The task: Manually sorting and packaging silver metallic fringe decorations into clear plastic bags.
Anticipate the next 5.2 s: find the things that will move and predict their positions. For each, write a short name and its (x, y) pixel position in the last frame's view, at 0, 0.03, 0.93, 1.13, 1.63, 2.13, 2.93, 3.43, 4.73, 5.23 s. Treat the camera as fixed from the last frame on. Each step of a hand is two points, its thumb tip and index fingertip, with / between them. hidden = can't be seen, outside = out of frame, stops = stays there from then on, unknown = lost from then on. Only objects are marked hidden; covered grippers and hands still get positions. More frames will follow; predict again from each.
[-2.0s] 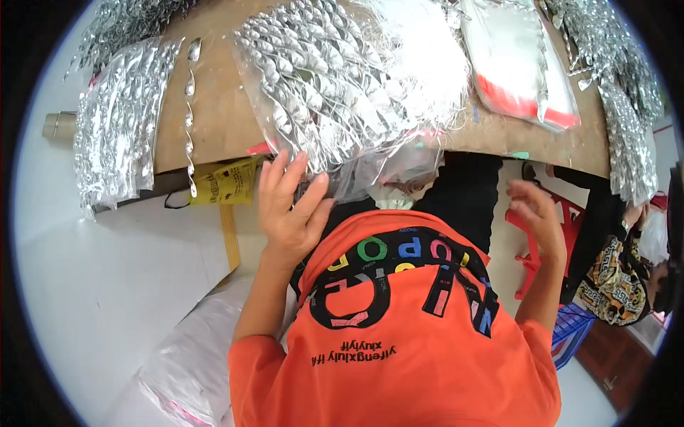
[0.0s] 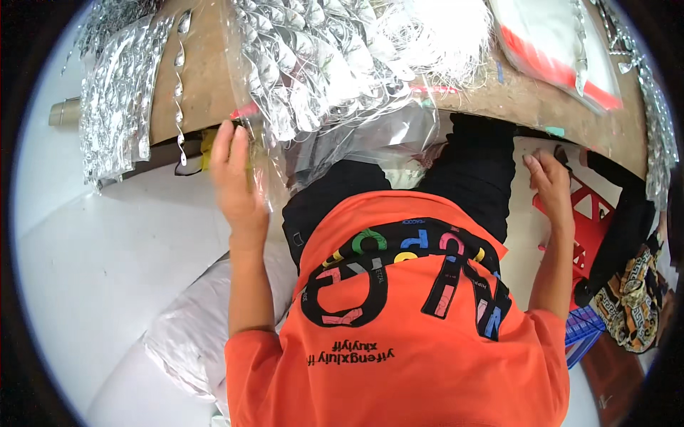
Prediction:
clear plastic bag of silver spiral decorations: (321, 69) (321, 69) (338, 76) (344, 79) (335, 66) (326, 67) (312, 47) (316, 45) (307, 49) (308, 59)
left hand: (254, 160)/(243, 129) (246, 161)/(235, 130) (311, 95)/(313, 53) (249, 114)/(243, 76) (308, 154)/(310, 121) (299, 158)/(307, 135) (265, 129)/(271, 122) (269, 118)/(252, 112) (264, 125)/(298, 110) (275, 152)/(294, 122)
right hand: (526, 163)/(528, 173) (524, 161)/(523, 168) (461, 143)/(459, 152) (501, 145)/(500, 130) (439, 101)/(399, 86) (422, 123)/(392, 104) (404, 78)/(396, 70) (388, 69)/(389, 33) (393, 55)/(394, 43) (390, 73)/(392, 32)

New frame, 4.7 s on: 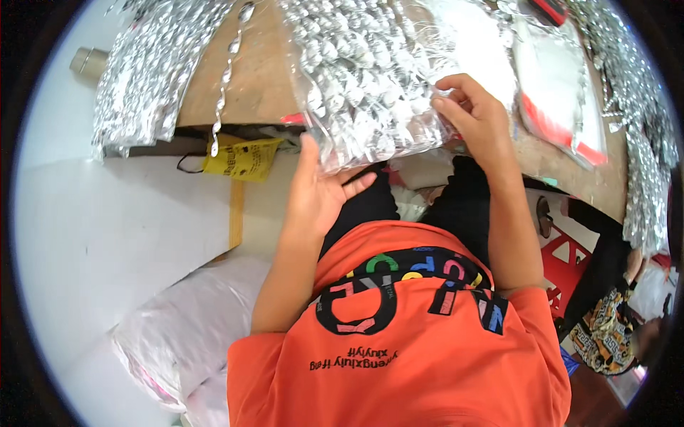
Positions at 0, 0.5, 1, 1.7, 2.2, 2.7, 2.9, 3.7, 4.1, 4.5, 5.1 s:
clear plastic bag of silver spiral decorations: (366, 77) (369, 86) (373, 89) (366, 84) (366, 78) (364, 76) (358, 73) (371, 74) (373, 77) (366, 71) (462, 110)
left hand: (318, 135)/(347, 129) (320, 163)/(339, 140) (330, 159)/(341, 142) (339, 152)/(350, 142) (376, 184)/(372, 141) (355, 169)/(336, 128) (347, 172)/(326, 129) (329, 174)/(305, 136) (324, 150)/(339, 135) (332, 178)/(337, 143) (372, 201)/(381, 155)
right hand: (440, 102)/(441, 91) (446, 117)/(451, 84) (467, 121)/(464, 88) (418, 179)/(410, 130) (389, 194)/(384, 130) (414, 169)/(396, 127) (416, 165)/(400, 125) (466, 155)/(472, 114) (471, 152)/(470, 112) (474, 160)/(472, 118) (499, 188)/(503, 128)

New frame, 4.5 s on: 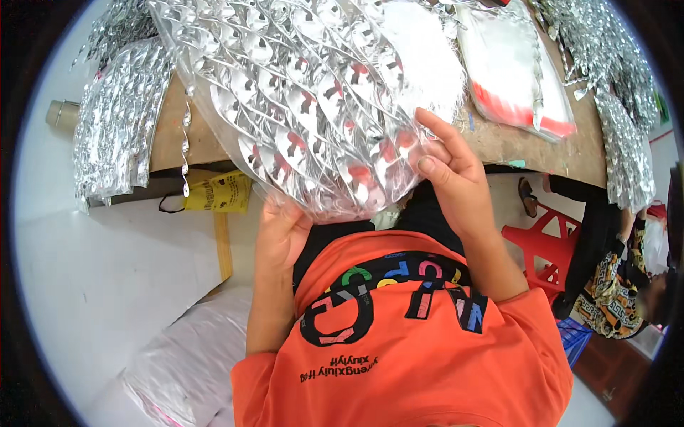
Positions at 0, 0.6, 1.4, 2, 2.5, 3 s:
clear plastic bag of silver spiral decorations: (305, 96) (401, 114) (421, 102) (378, 104) (380, 100) (385, 89)
left hand: (292, 204)/(293, 169) (328, 220)/(331, 174) (371, 200)/(357, 152) (372, 202)/(330, 158) (373, 201)/(330, 160) (307, 173)/(345, 147)
right hand: (422, 160)/(416, 119) (454, 182)/(452, 121) (455, 175)/(448, 139) (403, 197)/(463, 101) (411, 183)/(451, 106) (443, 177)/(459, 113)

